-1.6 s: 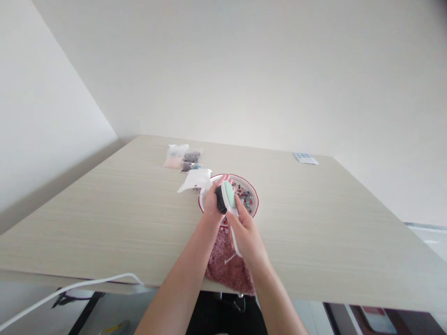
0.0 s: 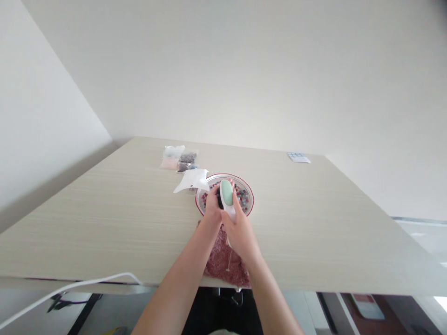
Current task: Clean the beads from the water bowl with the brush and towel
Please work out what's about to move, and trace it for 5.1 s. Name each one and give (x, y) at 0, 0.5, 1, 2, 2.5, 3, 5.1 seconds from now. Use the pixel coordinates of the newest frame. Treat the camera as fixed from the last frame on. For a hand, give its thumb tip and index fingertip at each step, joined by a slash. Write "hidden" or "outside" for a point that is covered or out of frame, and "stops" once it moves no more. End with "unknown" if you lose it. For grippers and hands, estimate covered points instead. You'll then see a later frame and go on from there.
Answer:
white and green scrub brush: (229, 207) (234, 201) (242, 202) (228, 203) (230, 203) (231, 203) (238, 197)
right hand: (224, 209)/(236, 190) (229, 204)/(240, 185) (239, 204)/(248, 189) (222, 212)/(235, 189) unknown

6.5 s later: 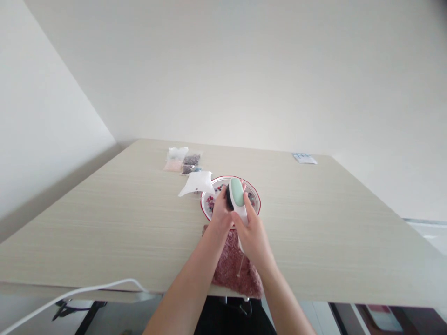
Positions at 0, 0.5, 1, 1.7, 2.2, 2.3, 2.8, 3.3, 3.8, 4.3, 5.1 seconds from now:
white and green scrub brush: (239, 207) (238, 210) (238, 207) (236, 212) (274, 197) (278, 203) (291, 217) (287, 217) (288, 220) (294, 225) (294, 225)
pink fluffy towel: (234, 262) (234, 262) (234, 262) (234, 262) (234, 262) (234, 262) (234, 262) (234, 262) (234, 262) (234, 262) (247, 257)
right hand: (233, 215)/(244, 193) (233, 214)/(242, 194) (233, 212)/(243, 193) (232, 214)/(240, 193) (261, 202)/(276, 183) (270, 208)/(280, 186) (286, 227)/(275, 208) (280, 224)/(271, 208) (279, 227)/(271, 211) (265, 244)/(257, 242) (253, 238)/(234, 225)

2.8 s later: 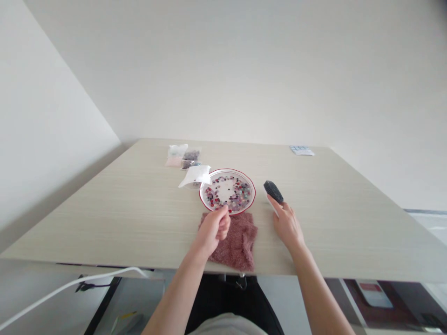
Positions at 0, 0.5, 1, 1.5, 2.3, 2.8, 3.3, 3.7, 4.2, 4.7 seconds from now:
pink fluffy towel: (232, 241) (232, 241) (232, 241) (232, 241) (237, 234) (236, 235) (246, 225) (246, 211) (243, 209) (232, 216)
handful of small beads: hidden hidden hidden hidden hidden (236, 230) (247, 221) (250, 206) (247, 206) (233, 215)
left hand: (227, 207)/(219, 226) (240, 231)/(237, 240) (247, 234)/(238, 241) (240, 232)/(238, 241) (230, 215)/(233, 234) (213, 208)/(240, 226) (230, 213)/(226, 192) (218, 231)/(222, 212) (245, 235)/(234, 209) (217, 204)/(218, 194)
right hand: (278, 213)/(268, 196) (273, 211)/(264, 197) (272, 213)/(264, 199) (258, 227)/(250, 227) (243, 218)/(227, 209) (247, 211)/(235, 206) (260, 204)/(243, 196) (265, 191)/(252, 190) (264, 193)/(245, 188) (251, 204)/(247, 200)

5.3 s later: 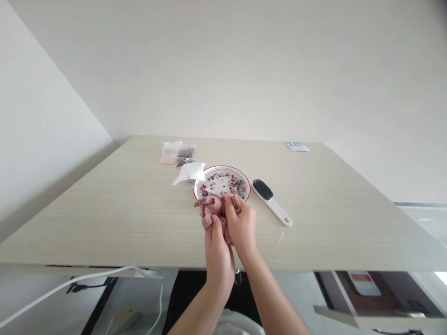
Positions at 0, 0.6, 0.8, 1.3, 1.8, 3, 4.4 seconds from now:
pink fluffy towel: (218, 212) (222, 212) (224, 215) (226, 216) (227, 214) (224, 219) (220, 209)
left hand: (216, 213)/(219, 203) (223, 217)/(223, 207) (214, 206)/(218, 198) (211, 198)/(213, 190) (229, 210)/(231, 206) (201, 208)/(206, 197) (209, 208)/(211, 198)
right hand: (227, 198)/(224, 210) (227, 205)/(224, 215) (235, 206)/(227, 211) (251, 209)/(241, 208) (227, 208)/(226, 217) unknown

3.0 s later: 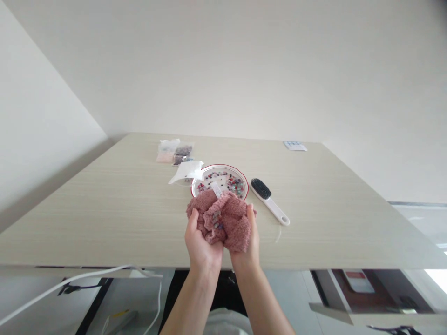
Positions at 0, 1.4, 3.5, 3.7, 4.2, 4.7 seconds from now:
pink fluffy towel: (221, 219) (217, 209) (221, 223) (229, 223) (239, 219) (207, 261)
handful of small beads: (218, 223) hidden hidden hidden (199, 227) (158, 242)

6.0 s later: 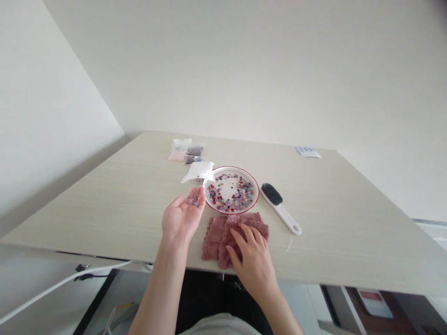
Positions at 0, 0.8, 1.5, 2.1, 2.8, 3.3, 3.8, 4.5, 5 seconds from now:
pink fluffy towel: (234, 238) (236, 239) (236, 239) (236, 239) (245, 243) (233, 230) (256, 245) (244, 209) (249, 222)
left hand: (184, 196)/(193, 187) (183, 175)/(194, 164) (185, 174)/(196, 166) (225, 206)/(228, 204) (247, 236)/(246, 230) (227, 210)/(228, 211) unknown

